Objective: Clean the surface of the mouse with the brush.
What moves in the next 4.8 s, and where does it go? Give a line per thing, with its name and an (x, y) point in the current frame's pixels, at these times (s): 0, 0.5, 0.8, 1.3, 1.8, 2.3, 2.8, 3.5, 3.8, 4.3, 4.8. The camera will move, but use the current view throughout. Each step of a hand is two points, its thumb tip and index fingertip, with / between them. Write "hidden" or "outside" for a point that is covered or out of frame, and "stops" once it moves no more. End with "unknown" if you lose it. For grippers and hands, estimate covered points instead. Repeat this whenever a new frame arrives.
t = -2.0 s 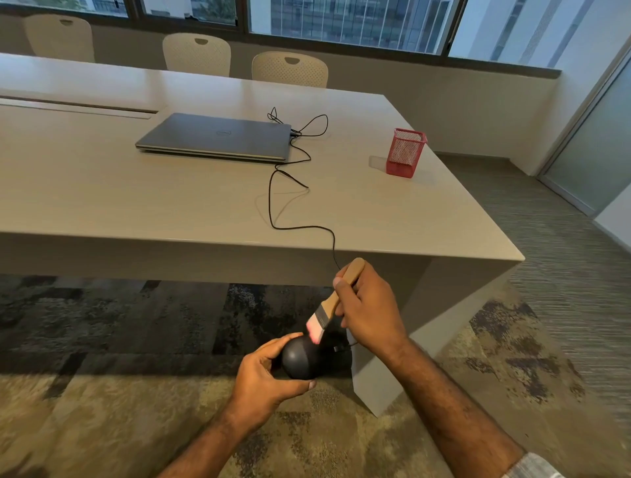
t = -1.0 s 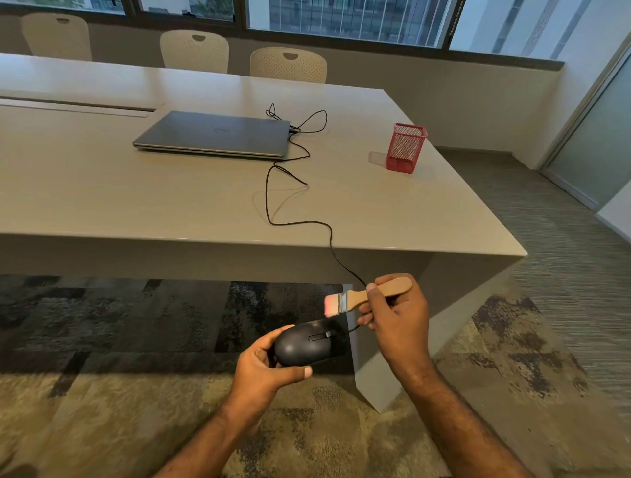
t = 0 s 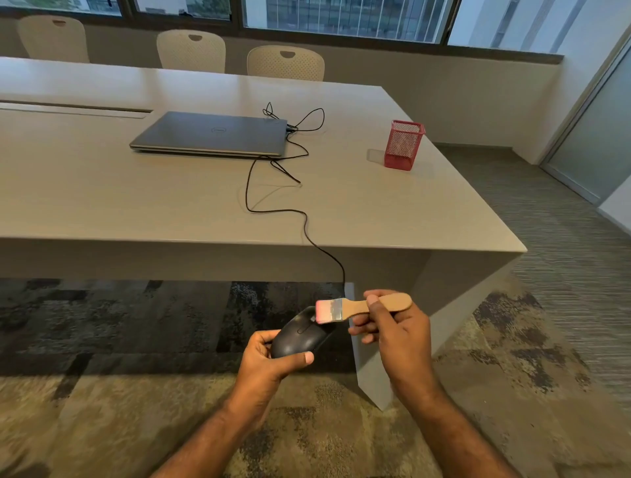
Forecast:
black wired mouse: (302, 335) (306, 324) (308, 327) (323, 331) (329, 336) (328, 340) (333, 342) (336, 349) (333, 346) (327, 333) (330, 334)
wooden brush with pink bristles: (361, 306) (345, 308) (343, 308) (356, 307) (359, 310) (368, 291) (350, 299) (322, 313) (316, 294) (357, 281) (357, 272)
left hand: (311, 367)/(288, 335) (324, 356)/(292, 327) (331, 365)/(300, 310) (330, 381)/(310, 311) (333, 388)/(313, 302) (338, 394)/(323, 309) (341, 392)/(325, 308) (343, 390)/(330, 315) (339, 389)/(330, 327) (326, 383)/(316, 302) (331, 384)/(320, 300)
right hand: (372, 298)/(365, 296) (346, 324)/(335, 308) (342, 323)/(332, 308) (359, 317)/(347, 305) (360, 320)/(350, 307) (376, 301)/(372, 290) (353, 270)/(349, 273) (310, 284)/(312, 284) (303, 275)/(308, 275) (363, 266)/(357, 269) (361, 248)/(360, 260)

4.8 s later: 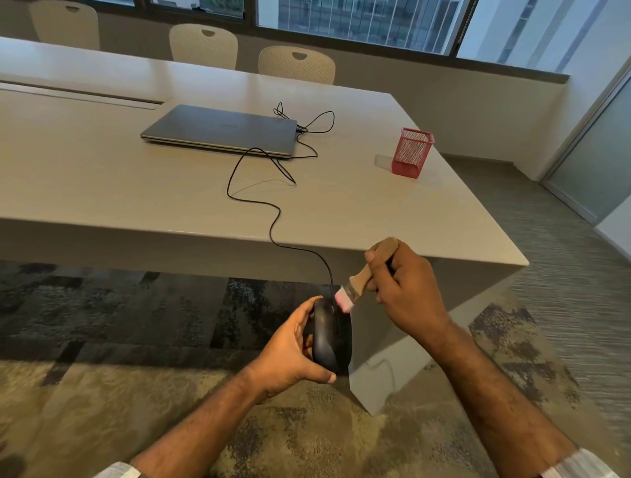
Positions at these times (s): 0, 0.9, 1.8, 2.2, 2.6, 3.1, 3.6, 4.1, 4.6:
wooden brush with pink bristles: (365, 275) (347, 284) (372, 272) (362, 298) (362, 285) (351, 333) (348, 299) (340, 294) (347, 285)
left hand: (331, 385)/(324, 301) (333, 390)/(331, 306) (330, 392)/(328, 307) (325, 390)/(326, 308) (324, 392)/(325, 310) (317, 383)/(317, 306) (323, 385)/(320, 304) (330, 393)/(319, 310) (332, 373)/(321, 315)
right hand: (370, 251)/(368, 264) (347, 250)/(351, 266) (385, 251)/(380, 259) (365, 272)/(362, 279) (368, 270)/(362, 273) (354, 316)/(347, 321) (354, 281)/(347, 285) (339, 268)/(338, 279) (352, 255)/(349, 265)

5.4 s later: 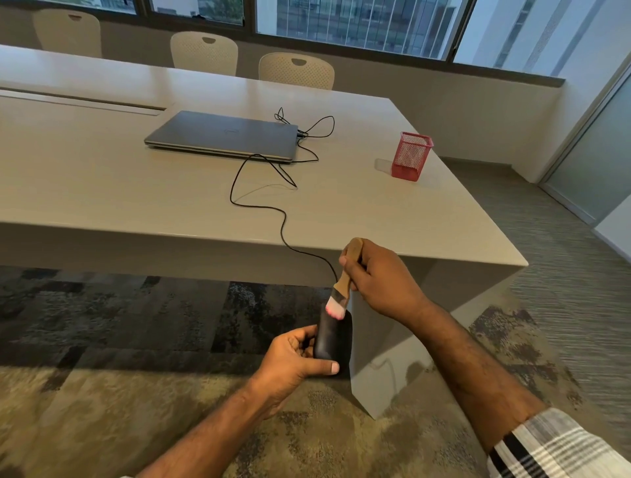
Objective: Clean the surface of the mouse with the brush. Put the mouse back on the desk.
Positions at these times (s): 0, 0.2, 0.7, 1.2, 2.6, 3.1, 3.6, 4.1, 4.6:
black wired mouse: (333, 336) (333, 335) (332, 339) (331, 343) (334, 334) (328, 324) (333, 302) (341, 263) (350, 232)
wooden brush with pink bristles: (344, 279) (350, 269) (341, 270) (338, 268) (353, 262) (380, 256) (396, 254) (381, 248) (383, 224)
left hand: (337, 377)/(331, 331) (336, 376)/(331, 332) (334, 379)/(330, 335) (332, 385)/(329, 335) (333, 373)/(329, 330) (331, 362)/(321, 315) (338, 339)/(322, 278) (351, 303)/(330, 242) (358, 270)/(336, 213)
right hand: (342, 254)/(343, 263) (353, 244)/(352, 253) (338, 245)/(341, 254) (333, 243)/(337, 252) (353, 240)/(353, 249) (385, 241)/(385, 246) (402, 259)/(389, 248) (368, 266)/(371, 253) (358, 253)/(374, 224)

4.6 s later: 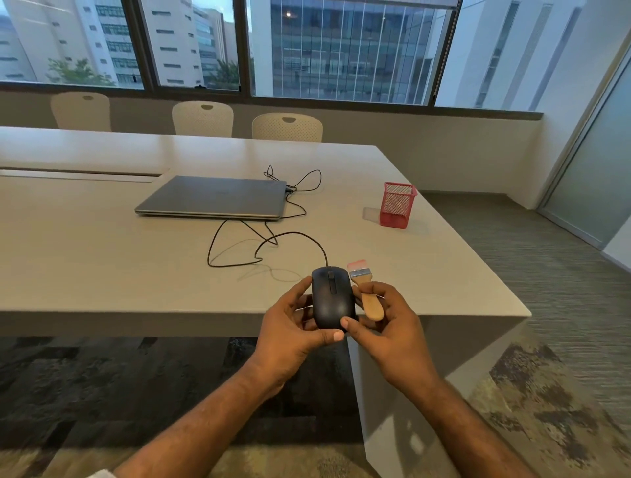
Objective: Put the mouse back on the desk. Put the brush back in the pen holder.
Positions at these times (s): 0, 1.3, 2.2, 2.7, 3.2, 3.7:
black wired mouse: (333, 298) (347, 250) stops
wooden brush with pink bristles: (366, 289) (372, 242) (398, 209) (414, 178) (405, 182) (395, 199)
left hand: (343, 342)/(317, 278) (357, 271)/(336, 248) (330, 252)/(319, 232) (329, 256)/(314, 232) stops
right hand: (343, 322)/(357, 290) (356, 258)/(364, 239) (399, 211)/(397, 206) (422, 175)/(422, 177) (416, 172)/(412, 177) (407, 189)/(400, 188)

